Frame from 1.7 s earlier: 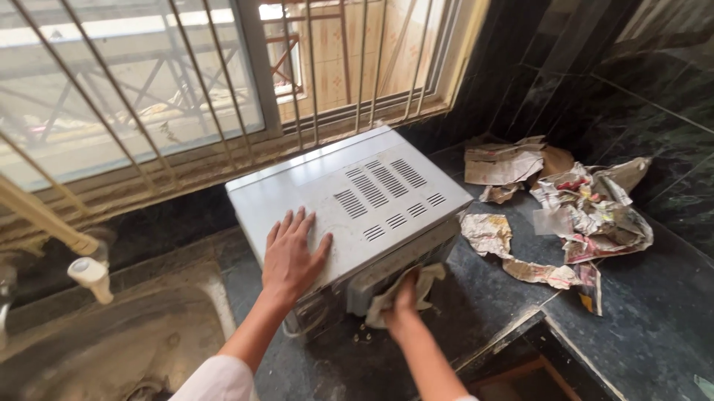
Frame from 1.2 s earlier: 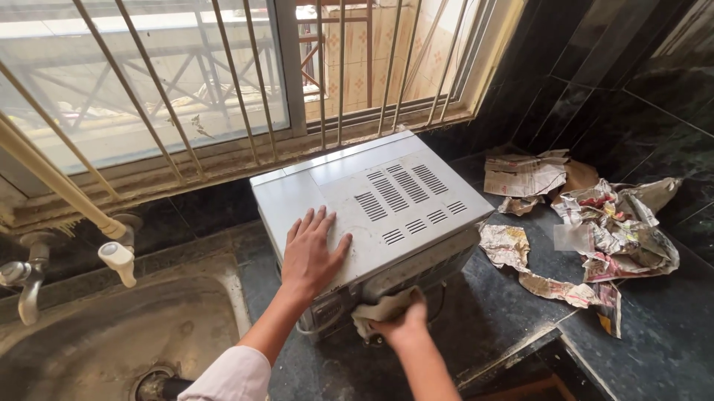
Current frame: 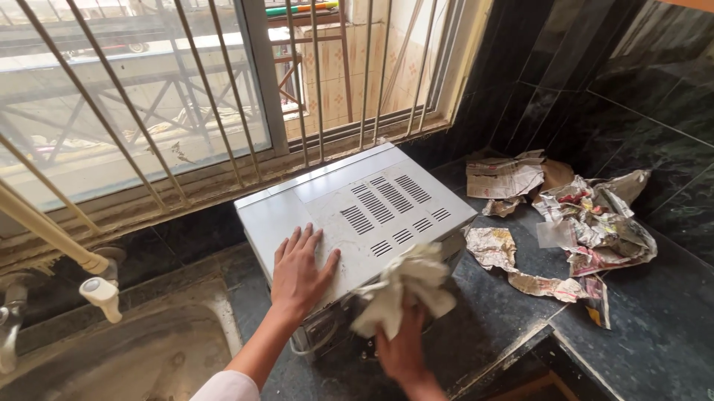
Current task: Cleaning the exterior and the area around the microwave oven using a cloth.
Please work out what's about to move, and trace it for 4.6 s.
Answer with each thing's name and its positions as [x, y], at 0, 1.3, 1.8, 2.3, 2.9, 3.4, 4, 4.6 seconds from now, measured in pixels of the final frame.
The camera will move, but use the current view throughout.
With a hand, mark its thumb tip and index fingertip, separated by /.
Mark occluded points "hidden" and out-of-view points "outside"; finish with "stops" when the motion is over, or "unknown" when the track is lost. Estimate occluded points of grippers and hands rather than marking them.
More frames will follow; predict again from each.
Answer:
off-white cleaning cloth: [404, 287] [447, 265] [412, 288] [400, 299] [398, 291] [421, 277] [412, 277] [436, 263]
right hand: [377, 323]/[401, 288] [424, 271]/[427, 256] [403, 294]/[396, 276] [394, 314]/[397, 287] [388, 308]/[391, 290] [398, 306]/[413, 279] [395, 301]/[409, 281] [411, 283]/[433, 264]

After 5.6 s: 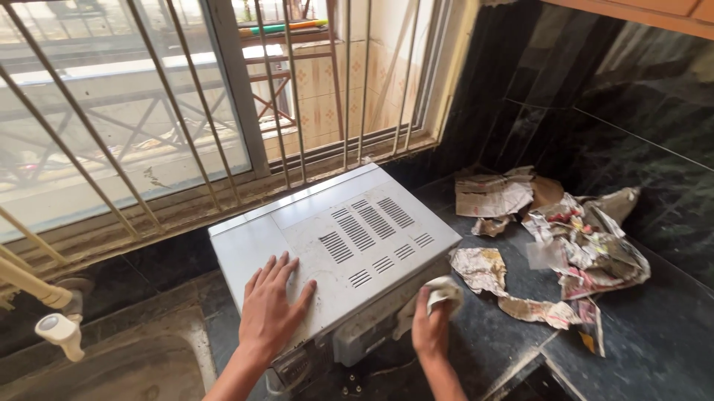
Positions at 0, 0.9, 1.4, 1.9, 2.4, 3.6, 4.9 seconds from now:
off-white cleaning cloth: [437, 297] [428, 276] [368, 262] [353, 250] [347, 285] [349, 285] [371, 256]
left hand: [312, 283]/[291, 258] [316, 285]/[295, 260] [318, 289]/[295, 264] [308, 288]/[291, 264] [302, 293]/[286, 268] [303, 296]/[287, 272] [301, 299]/[285, 274]
right hand: [426, 288]/[431, 282] [384, 334]/[394, 292] [356, 263]/[356, 240] [336, 256]/[343, 228] [338, 286]/[337, 255] [340, 282]/[358, 250] [343, 290]/[364, 250]

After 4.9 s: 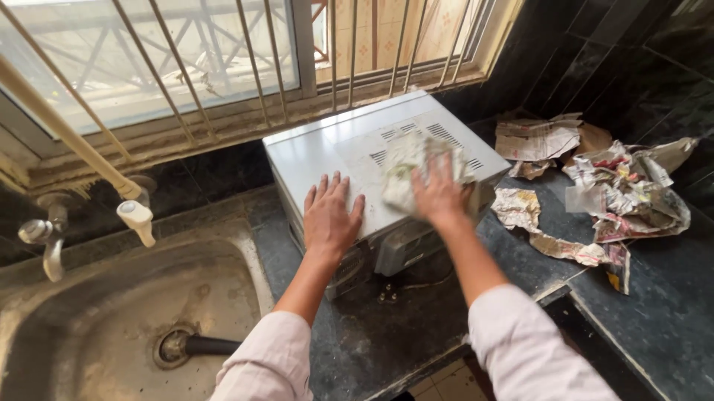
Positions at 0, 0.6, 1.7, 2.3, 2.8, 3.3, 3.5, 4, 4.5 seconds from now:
off-white cleaning cloth: [422, 169] [423, 182] [448, 204] [460, 195] [421, 259] [389, 270] [421, 259] [485, 181] [489, 201]
right hand: [394, 198]/[414, 165] [414, 184]/[428, 167] [427, 217]/[463, 198] [435, 212]/[448, 195] [440, 234]/[415, 236] [426, 239]/[385, 240] [444, 217]/[408, 227] [462, 185]/[480, 176] [474, 204]/[470, 206]

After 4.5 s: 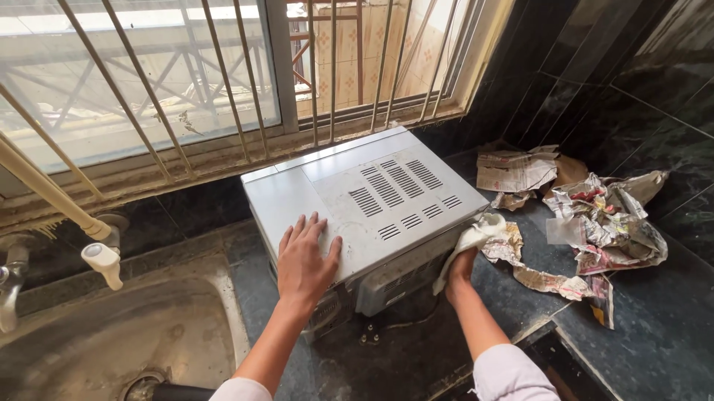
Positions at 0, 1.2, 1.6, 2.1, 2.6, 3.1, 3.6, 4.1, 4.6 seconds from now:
off-white cleaning cloth: [473, 241] [393, 289] [400, 263] [403, 213] [434, 199] [419, 219] [418, 200] [399, 204] [385, 217]
left hand: [336, 239]/[321, 221] [332, 242]/[318, 223] [332, 242]/[318, 223] [333, 244]/[319, 224] [336, 240]/[322, 222] [337, 232]/[293, 215] stops
right hand: [458, 244]/[455, 244] [364, 295]/[375, 272] [371, 287]/[374, 268] [368, 224]/[383, 230] [413, 211]/[428, 225] [408, 233]/[415, 230] [414, 216]/[406, 204] [402, 213]/[391, 199] [389, 226]/[377, 215]

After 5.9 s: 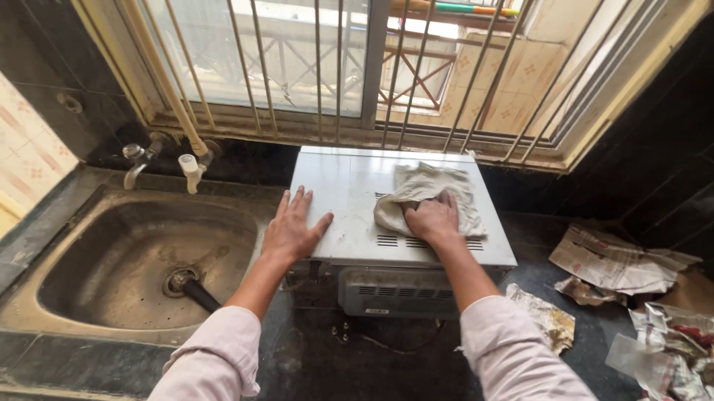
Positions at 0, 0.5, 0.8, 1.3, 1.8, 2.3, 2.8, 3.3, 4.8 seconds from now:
off-white cleaning cloth: [430, 202] [388, 207] [390, 202] [377, 211] [339, 191] [316, 187] [319, 205] [326, 222] [427, 249]
left hand: [333, 215]/[309, 189] [334, 214]/[312, 187] [322, 212]/[313, 182] [405, 214]/[407, 183] [369, 201]/[354, 175] [334, 188]/[310, 170] [335, 212]/[320, 184] [341, 225]/[321, 197] [418, 272]/[440, 246]
right hand: [395, 204]/[413, 204] [374, 218]/[376, 207] [373, 213]/[386, 226] [459, 182]/[463, 172] [457, 196]/[465, 185] [458, 197]/[465, 187] [460, 200]/[467, 189] stops

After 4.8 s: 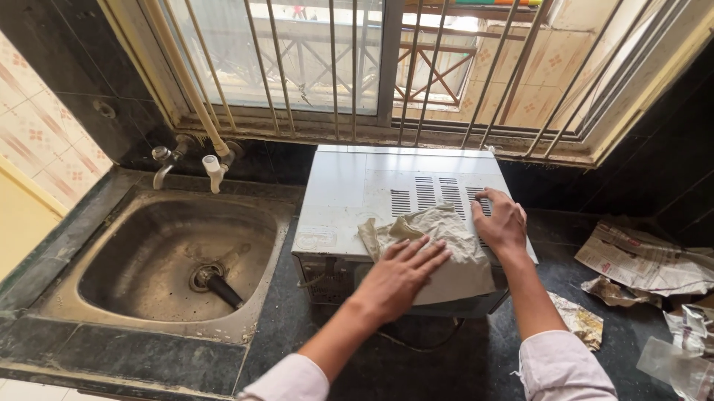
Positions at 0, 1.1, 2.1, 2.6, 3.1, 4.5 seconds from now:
off-white cleaning cloth: [433, 252] [460, 233] [504, 233] [488, 232] [402, 247] [434, 207]
left hand: [423, 274]/[447, 249] [480, 272]/[485, 222] [342, 214]/[314, 185] [342, 213]/[320, 191] stops
right hand: [475, 203]/[479, 196] [514, 191]/[514, 181] [507, 211]/[498, 213] [482, 219]/[494, 203] [381, 241]/[390, 208] [402, 204]/[425, 183]

